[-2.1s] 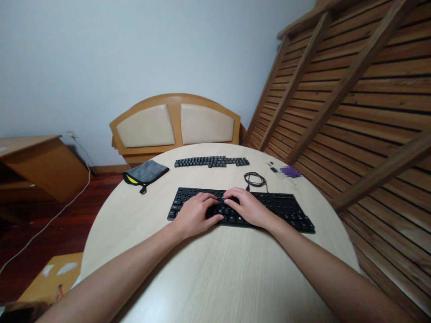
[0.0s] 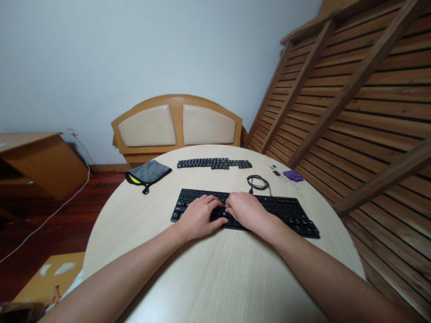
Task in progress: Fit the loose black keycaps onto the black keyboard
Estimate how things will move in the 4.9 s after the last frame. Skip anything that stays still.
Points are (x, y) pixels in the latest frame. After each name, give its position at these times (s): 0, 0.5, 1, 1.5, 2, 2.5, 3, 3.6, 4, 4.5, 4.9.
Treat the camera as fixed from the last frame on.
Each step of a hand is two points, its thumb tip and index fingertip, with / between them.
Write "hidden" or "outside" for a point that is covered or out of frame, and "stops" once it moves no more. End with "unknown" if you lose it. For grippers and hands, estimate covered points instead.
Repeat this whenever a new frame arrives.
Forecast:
small black keycap: hidden (213, 168) (212, 167) (225, 183) (231, 205) (230, 206) stops
right hand: (229, 208)/(229, 212) (221, 178)/(219, 172) (214, 171)/(212, 167) (226, 184)/(224, 182) (234, 206)/(229, 204) (233, 207)/(229, 206) (233, 209)/(230, 207) (236, 202)/(233, 199) (233, 205)/(237, 194) stops

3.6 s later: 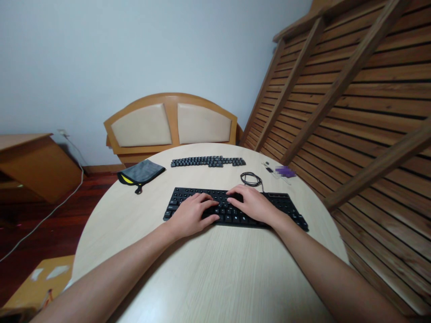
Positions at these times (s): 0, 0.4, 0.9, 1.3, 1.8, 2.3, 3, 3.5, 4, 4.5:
black keyboard: (235, 207) (235, 207) (235, 207) (235, 207) (235, 207) (223, 209) (219, 211) stops
small black keycap: hidden hidden hidden hidden hidden (211, 165) (212, 164) (207, 165) (220, 201) (219, 207)
right hand: (228, 199)/(226, 195) (225, 202)/(231, 191) (224, 203)/(230, 190) (223, 203)/(230, 190) (225, 202)/(230, 190) (231, 234)/(225, 192) stops

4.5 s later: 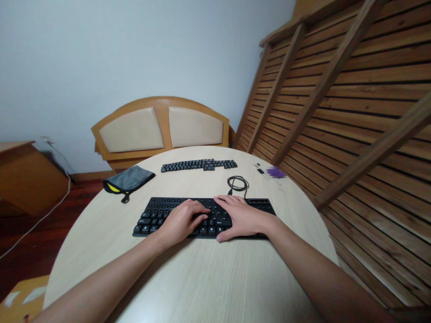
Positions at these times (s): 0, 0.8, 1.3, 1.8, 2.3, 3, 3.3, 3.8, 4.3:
small black keycap: hidden hidden hidden (204, 169) (204, 169) (204, 169) (207, 176) (212, 190) (215, 210)
left hand: (207, 216)/(211, 214) (207, 217)/(210, 218) (208, 224)/(211, 220) (208, 229)/(211, 221) (206, 235)/(211, 219) (208, 237)/(209, 223) (209, 238)/(211, 219) stops
right hand: (220, 242)/(212, 198) (218, 243)/(213, 198) (219, 243)/(213, 198) (218, 243)/(213, 198) (218, 239)/(213, 199) (206, 177)/(206, 170) unknown

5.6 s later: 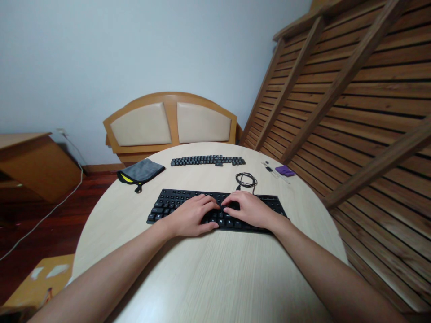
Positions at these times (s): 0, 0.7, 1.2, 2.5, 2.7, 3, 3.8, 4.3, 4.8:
wide black keycap: (219, 165) (219, 165) (219, 165) (219, 165) (219, 165) (219, 165) (218, 164) (219, 178) (228, 201)
left hand: (218, 226)/(221, 211) (218, 226)/(221, 211) (218, 226)/(222, 211) (216, 234)/(224, 211) (217, 234)/(223, 213) (216, 233)/(223, 214) (217, 233)/(225, 208) (217, 234)/(225, 209) (220, 215)/(224, 200)
right hand: (224, 209)/(221, 207) (224, 210)/(221, 208) (224, 207)/(222, 206) (225, 205)/(222, 194) (224, 205)/(223, 194) (225, 207)/(223, 195) (219, 172)/(217, 161) (221, 180)/(220, 178) (231, 204)/(226, 203)

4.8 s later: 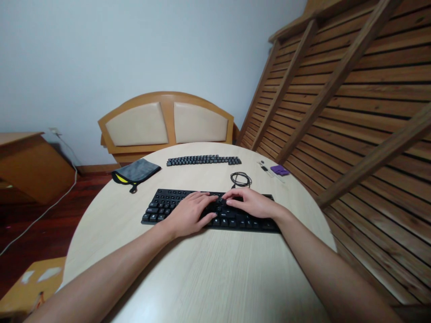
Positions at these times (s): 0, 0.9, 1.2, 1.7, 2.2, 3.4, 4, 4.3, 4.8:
black keyboard: (212, 209) (212, 209) (212, 209) (212, 209) (212, 209) (212, 209) (212, 209) (212, 209) (203, 214)
wide black keycap: (223, 200) (224, 203) (225, 205) (225, 208) (227, 208) (225, 209) (226, 209) (226, 209) hidden
left hand: (215, 214)/(220, 199) (220, 215)/(221, 206) (221, 218)/(222, 209) (221, 218)/(224, 206) (221, 219)/(225, 207) (224, 233)/(225, 210) (224, 231)/(225, 210) (224, 231)/(224, 212) (212, 235)/(216, 205)
right hand: (226, 202)/(221, 202) (228, 203)/(229, 203) (229, 207)/(231, 206) (229, 210)/(231, 208) (232, 210)/(231, 210) (228, 209)/(228, 193) (228, 208)/(229, 194) (229, 210)/(228, 194) (241, 189)/(235, 184)

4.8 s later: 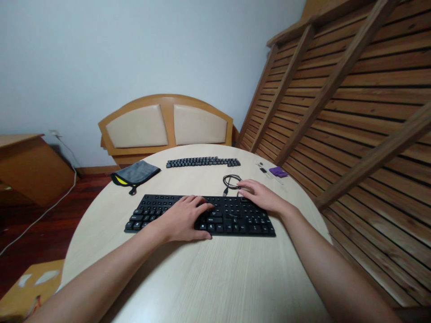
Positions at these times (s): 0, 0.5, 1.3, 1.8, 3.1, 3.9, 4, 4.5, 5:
black keyboard: (201, 215) (195, 217) (176, 217) stops
small black keycap: hidden (229, 165) (229, 165) (228, 167) (227, 204) (224, 208) (223, 205) (225, 208) hidden
left hand: (211, 237)/(215, 207) (210, 245)/(212, 201) (207, 237)/(208, 197) (208, 237)/(209, 198) (218, 236)/(223, 213) (218, 236)/(223, 212) (219, 236)/(224, 211) (223, 240)/(227, 212) (221, 233)/(228, 213)
right hand: (239, 191)/(234, 186) (231, 199)/(226, 195) (232, 177)/(232, 170) (229, 171)/(229, 166) (229, 206)/(227, 205) (226, 211)/(224, 210) (226, 206)/(224, 206) (226, 207)/(222, 194) (225, 208)/(222, 194)

